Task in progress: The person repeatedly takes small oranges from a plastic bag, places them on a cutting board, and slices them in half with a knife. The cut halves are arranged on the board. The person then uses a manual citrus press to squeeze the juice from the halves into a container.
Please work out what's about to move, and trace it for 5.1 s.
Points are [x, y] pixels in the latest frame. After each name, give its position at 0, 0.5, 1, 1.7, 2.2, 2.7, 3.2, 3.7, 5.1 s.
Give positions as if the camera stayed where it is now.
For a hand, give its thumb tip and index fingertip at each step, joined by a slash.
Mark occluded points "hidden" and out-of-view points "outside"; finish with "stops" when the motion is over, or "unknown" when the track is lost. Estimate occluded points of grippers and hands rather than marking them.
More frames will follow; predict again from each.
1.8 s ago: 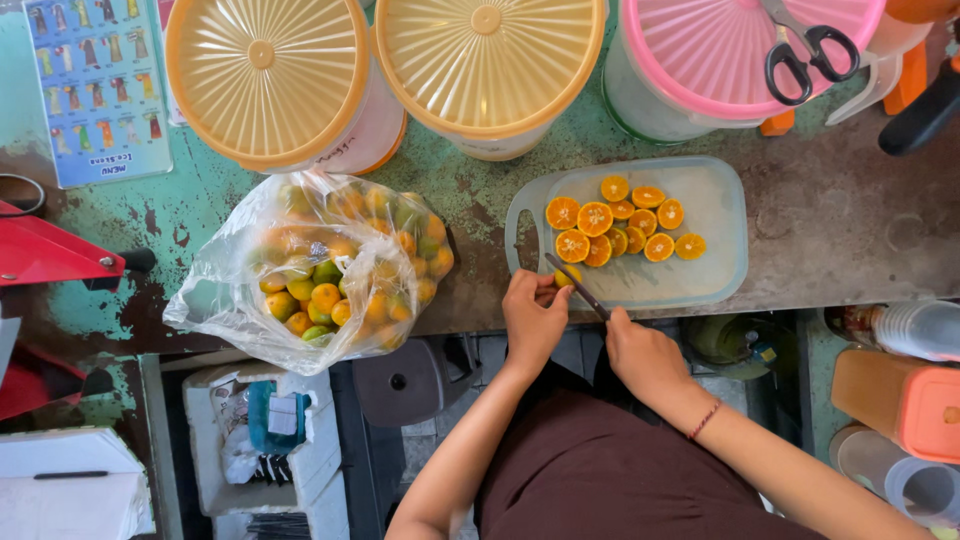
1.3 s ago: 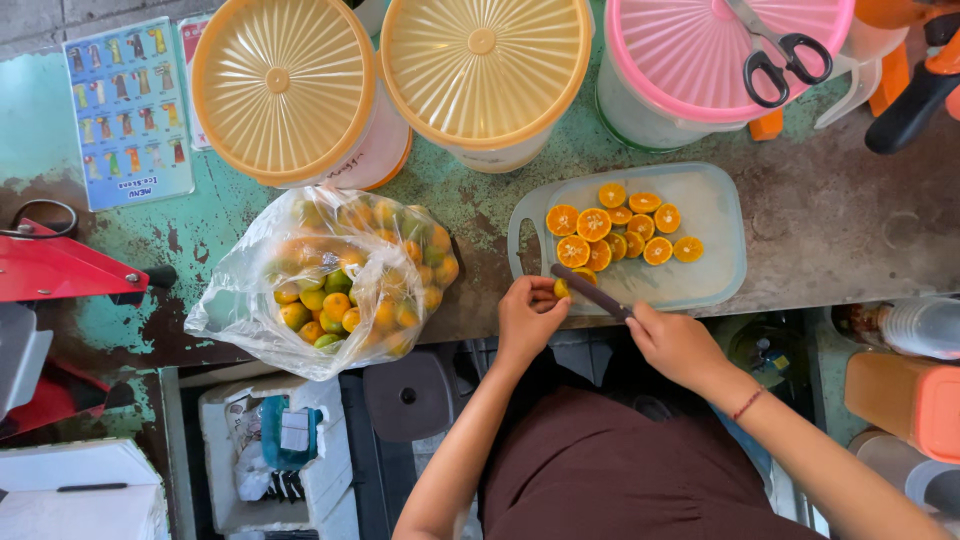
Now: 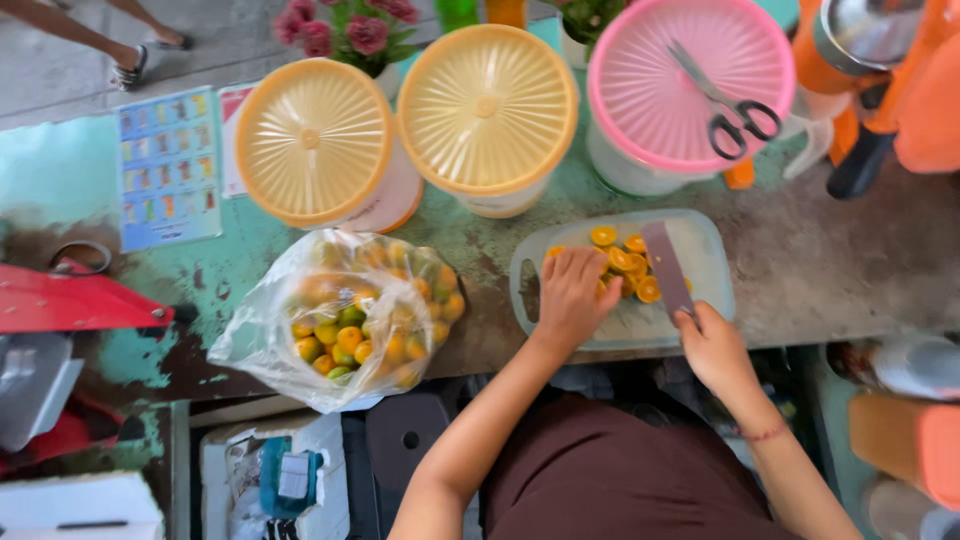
kitchen knife with dark purple blade: [670, 276] [665, 256] [666, 256] [673, 266] [588, 311] [606, 298] [606, 320] [601, 328] [624, 314]
small green-yellow orange: hidden hidden hidden [344, 307] [552, 350] [584, 314] [580, 313] [580, 316] hidden
left hand: [616, 281]/[605, 259] [300, 348]/[292, 333] [311, 309]/[291, 289] [356, 317]/[334, 304] [557, 362]/[550, 333] [591, 327]/[572, 304] [586, 323]/[570, 314] [586, 325]/[571, 317] [418, 325]/[411, 316]
right hand: [680, 315]/[686, 329] [682, 290]/[692, 297] [683, 291]/[689, 297] [687, 304]/[693, 305] [623, 326]/[636, 326] [641, 323]/[658, 329] [639, 354]/[653, 356] [630, 360]/[641, 358] [660, 339]/[676, 346]

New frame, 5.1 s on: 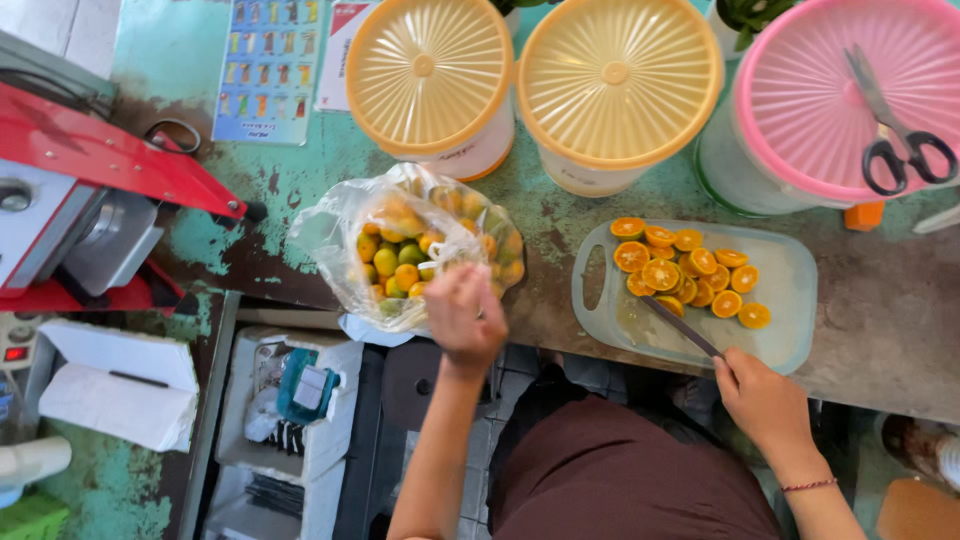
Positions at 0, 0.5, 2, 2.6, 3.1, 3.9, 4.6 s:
kitchen knife with dark purple blade: [682, 328] [673, 329] [644, 321] [635, 339] [724, 313] [739, 310] [714, 301]
small ripe orange: hidden hidden [624, 313] [618, 316] [623, 278] hidden hidden
left hand: [481, 282]/[478, 270] [381, 271]/[385, 246] [628, 331]/[615, 313] [620, 329]/[605, 314] [628, 303]/[618, 266] [563, 275]/[570, 247] [370, 241]/[371, 228]
right hand: [715, 364]/[730, 375] [704, 362]/[719, 372] [670, 364]/[683, 367] [659, 375]/[670, 377] [739, 355]/[747, 369] [752, 353]/[753, 363] [735, 344]/[744, 352]

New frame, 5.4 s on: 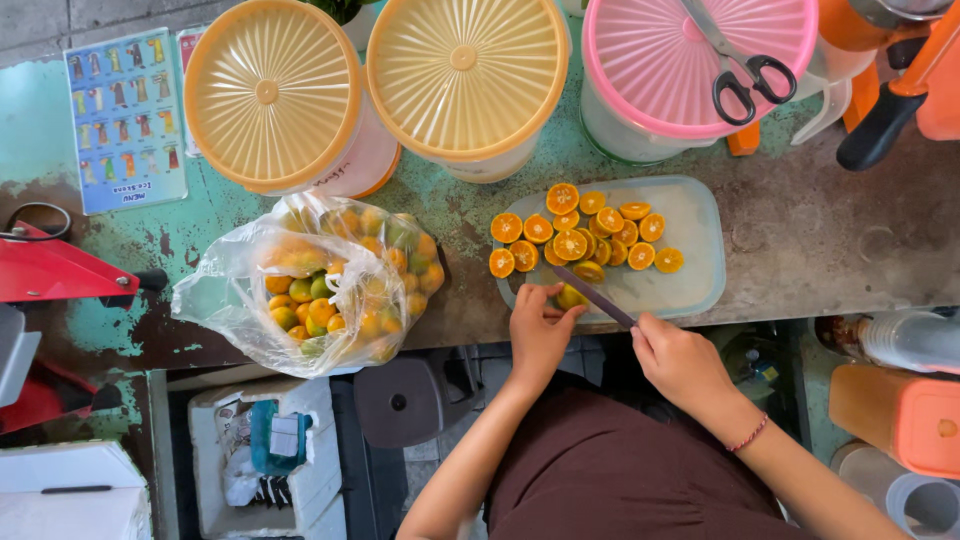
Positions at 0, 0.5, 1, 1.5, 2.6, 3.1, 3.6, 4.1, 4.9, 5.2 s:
kitchen knife with dark purple blade: [597, 299] [586, 295] [599, 316] [599, 308] [680, 254] [669, 238] [659, 249] [649, 282] [659, 277] [667, 278]
yellow orange with dark blemishes: hidden hidden hidden hidden hidden [273, 286] [373, 293] [560, 301] [594, 316] [600, 325]
left hand: [582, 309]/[561, 290] [580, 307]/[559, 299] [573, 305]/[556, 298] [573, 312]/[548, 297] [557, 258]/[536, 221] [321, 296]/[293, 281] [372, 294]/[356, 267] [583, 315]/[560, 281] [585, 341]/[592, 290] [597, 353]/[594, 301]
right hand: [634, 333]/[647, 336] [617, 329]/[628, 327] [634, 350]/[644, 344] [640, 335]/[650, 330] [699, 294]/[708, 303] [687, 279]/[690, 284] [680, 288]/[690, 297] [677, 324]/[683, 328] [688, 321]/[688, 326] [693, 321]/[691, 321]

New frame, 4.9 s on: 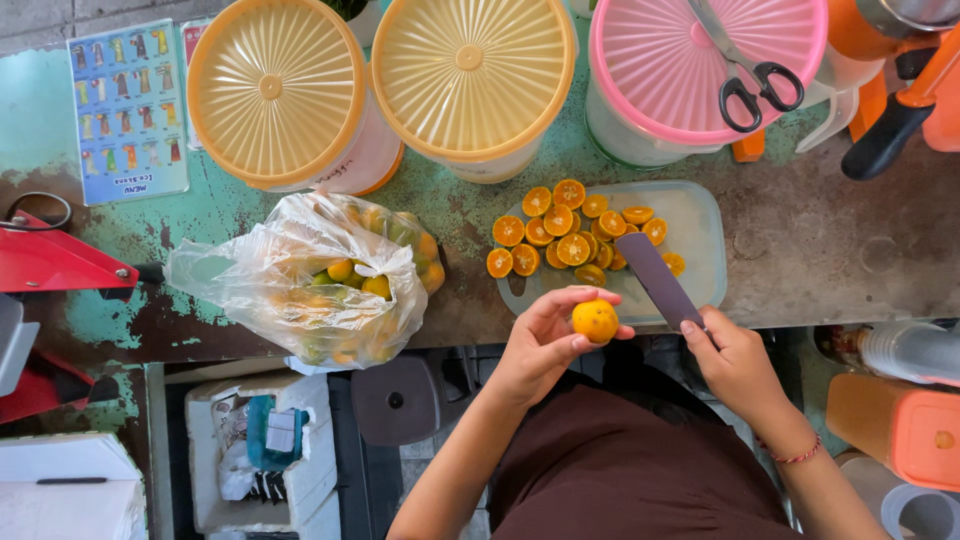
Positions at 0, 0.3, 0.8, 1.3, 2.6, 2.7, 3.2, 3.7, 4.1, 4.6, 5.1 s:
kitchen knife with dark purple blade: [660, 282] [668, 283] [676, 280] [668, 281] [768, 286] [766, 286] [774, 285] [768, 276] [722, 267] [704, 243] [686, 251]
yellow orange with dark blemishes: [594, 321] [600, 330] [588, 325] [593, 319] [772, 351] [769, 350] [780, 346] [735, 267] [700, 253] [693, 251] [690, 249]
left hand: [585, 346]/[592, 294] [596, 358]/[595, 306] [572, 342]/[594, 295] [586, 342]/[591, 295] [761, 392]/[798, 332] [760, 390]/[800, 333] [763, 382]/[794, 334] [724, 290]/[736, 248] [696, 267]/[696, 248] [687, 266]/[689, 248] [685, 261]/[683, 246]
right hand: [688, 327]/[687, 332] [693, 327]/[691, 327] [701, 325]/[698, 323] [693, 323]/[701, 330] [772, 340]/[765, 342] [771, 338]/[763, 342] [775, 338]/[767, 340] [769, 331]/[770, 342] [730, 314]/[738, 327] [708, 289]/[716, 294] [696, 299]/[705, 298]

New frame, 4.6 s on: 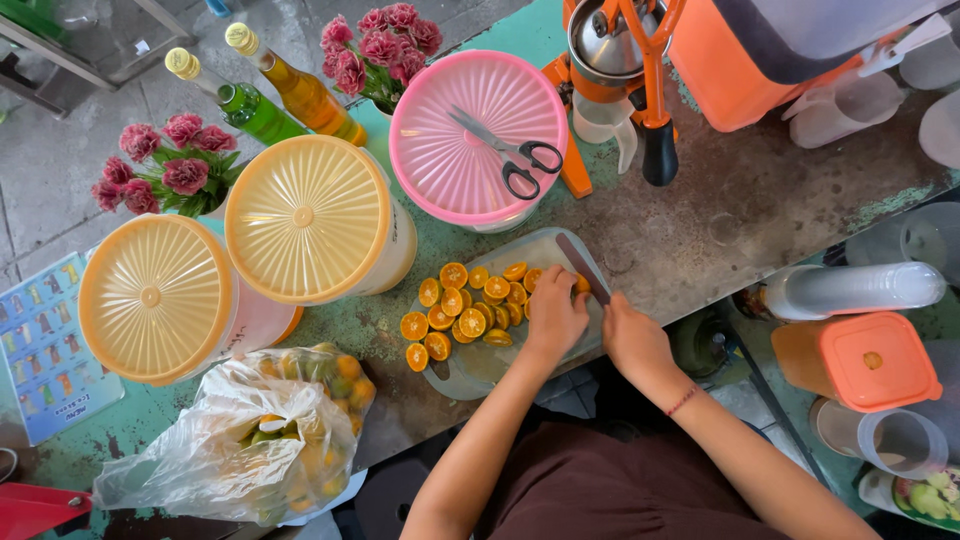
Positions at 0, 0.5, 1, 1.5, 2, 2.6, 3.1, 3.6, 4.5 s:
kitchen knife with dark purple blade: [585, 272] [579, 281] [622, 285] [672, 267] [670, 249] [651, 231] [642, 239] [672, 250] [655, 301]
clear plastic bag of small oranges: [252, 436] [252, 436] [252, 436] [252, 436] [252, 436] [275, 436] [273, 436] [271, 430] [268, 419]
left hand: [580, 296]/[574, 281] [579, 292]/[571, 280] [537, 275]/[543, 243] [583, 288]/[587, 275] [534, 296]/[533, 270] [295, 465]/[242, 483] [282, 421]/[269, 416] [335, 315]/[310, 303] [618, 319]/[619, 287]
right hand: [605, 310]/[615, 311] [605, 319]/[613, 315] [639, 322]/[653, 333] [682, 310]/[689, 323] [680, 291]/[683, 305] [664, 272]/[667, 286] [657, 283]/[663, 297] [681, 292]/[688, 306] [669, 339]/[683, 350]

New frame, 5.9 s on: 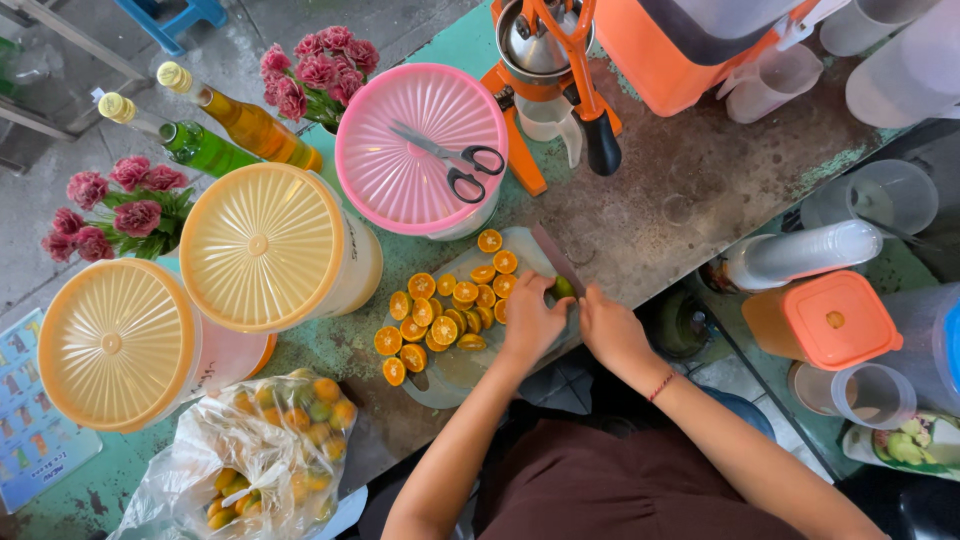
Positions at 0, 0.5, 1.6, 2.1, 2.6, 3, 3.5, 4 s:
kitchen knife with dark purple blade: [559, 264] [552, 273] [705, 249] [593, 244] [541, 228] [541, 250] [572, 243] [577, 249]
clear plastic bag of small oranges: [247, 461] [247, 461] [247, 461] [247, 461] [267, 457] [272, 452] [285, 444] [304, 424]
left hand: [569, 300]/[553, 283] [568, 298]/[549, 283] [561, 278]/[567, 241] [348, 395]/[312, 391] [294, 504]/[254, 507] [265, 489]/[226, 478] [319, 429]/[299, 413] [306, 416]/[294, 400]
right hand: [581, 302]/[591, 303] [577, 315]/[584, 311] [705, 292]/[698, 304] [614, 282]/[629, 299] [563, 266]/[575, 279] [561, 291]/[566, 302] [585, 287]/[589, 299] [587, 292]/[589, 305]

